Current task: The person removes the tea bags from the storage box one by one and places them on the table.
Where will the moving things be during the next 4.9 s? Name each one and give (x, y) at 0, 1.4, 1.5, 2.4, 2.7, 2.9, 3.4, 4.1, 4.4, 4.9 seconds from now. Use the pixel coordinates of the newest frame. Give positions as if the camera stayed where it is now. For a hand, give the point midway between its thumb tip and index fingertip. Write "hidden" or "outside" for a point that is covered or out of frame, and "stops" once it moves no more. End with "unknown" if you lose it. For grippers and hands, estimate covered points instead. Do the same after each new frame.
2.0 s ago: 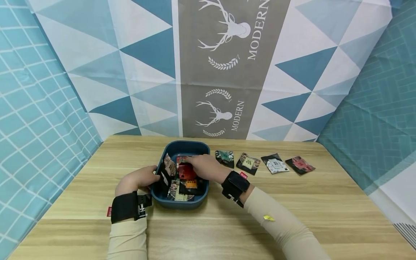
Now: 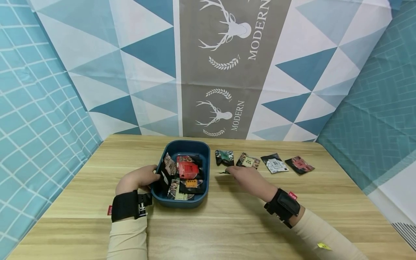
right hand: (226, 174) (221, 184) (221, 183) (199, 170) (188, 174) (184, 175) (180, 175) (177, 171) (179, 169) (185, 166)

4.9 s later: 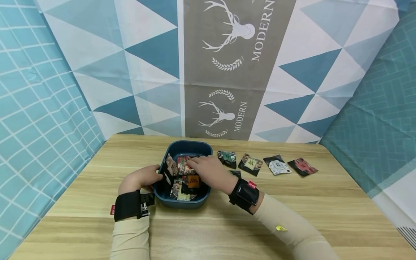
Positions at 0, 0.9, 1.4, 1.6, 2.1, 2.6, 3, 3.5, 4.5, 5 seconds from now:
bright red tea bag: (192, 163) (228, 169) (248, 172) (251, 174) (252, 180) (253, 186) (253, 185) (257, 186) stops
right hand: (188, 166) (232, 169) (248, 174) (253, 175) (255, 183) (252, 189) (250, 192) (235, 180) (184, 187) (181, 187)

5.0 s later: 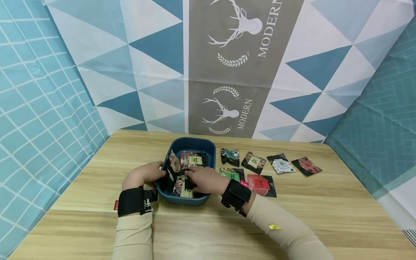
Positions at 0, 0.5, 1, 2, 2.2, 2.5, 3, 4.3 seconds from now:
orange-label tea bag: (190, 181) (190, 177) (187, 174) (189, 170) (190, 169) (199, 171) (228, 172) (288, 187)
right hand: (184, 184) (185, 179) (185, 176) (190, 170) (193, 170) (202, 172) (232, 176) (291, 190)

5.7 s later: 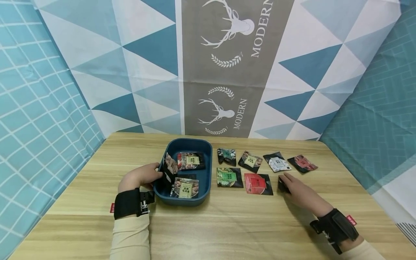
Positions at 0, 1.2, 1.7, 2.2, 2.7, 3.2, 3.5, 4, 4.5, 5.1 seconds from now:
right hand: (280, 186) (278, 189) (278, 189) (266, 177) (236, 175) (201, 175) (185, 182) (179, 187) (178, 185) (178, 183)

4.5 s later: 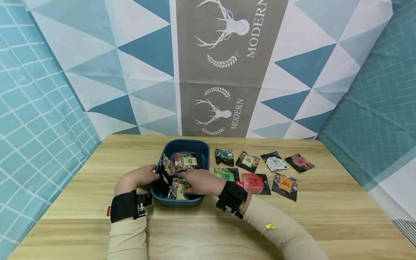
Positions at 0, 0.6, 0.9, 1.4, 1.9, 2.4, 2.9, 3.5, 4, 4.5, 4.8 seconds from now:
pale yellow-label tea bag: (181, 190) (183, 188) (182, 188) (182, 190) (186, 180) (205, 178) (232, 179) (270, 173) (306, 174) (319, 182) (318, 185)
right hand: (175, 186) (175, 184) (174, 186) (175, 187) (183, 173) (202, 171) (232, 170) (270, 166) (306, 166) (321, 173) (320, 176)

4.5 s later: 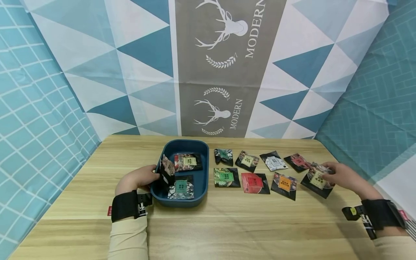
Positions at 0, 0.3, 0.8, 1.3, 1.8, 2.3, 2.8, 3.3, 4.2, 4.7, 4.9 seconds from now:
right hand: (320, 172) (319, 176) (317, 179) (317, 181) (316, 179) (310, 174) (287, 171) (250, 166) (191, 176) (176, 184) (176, 185)

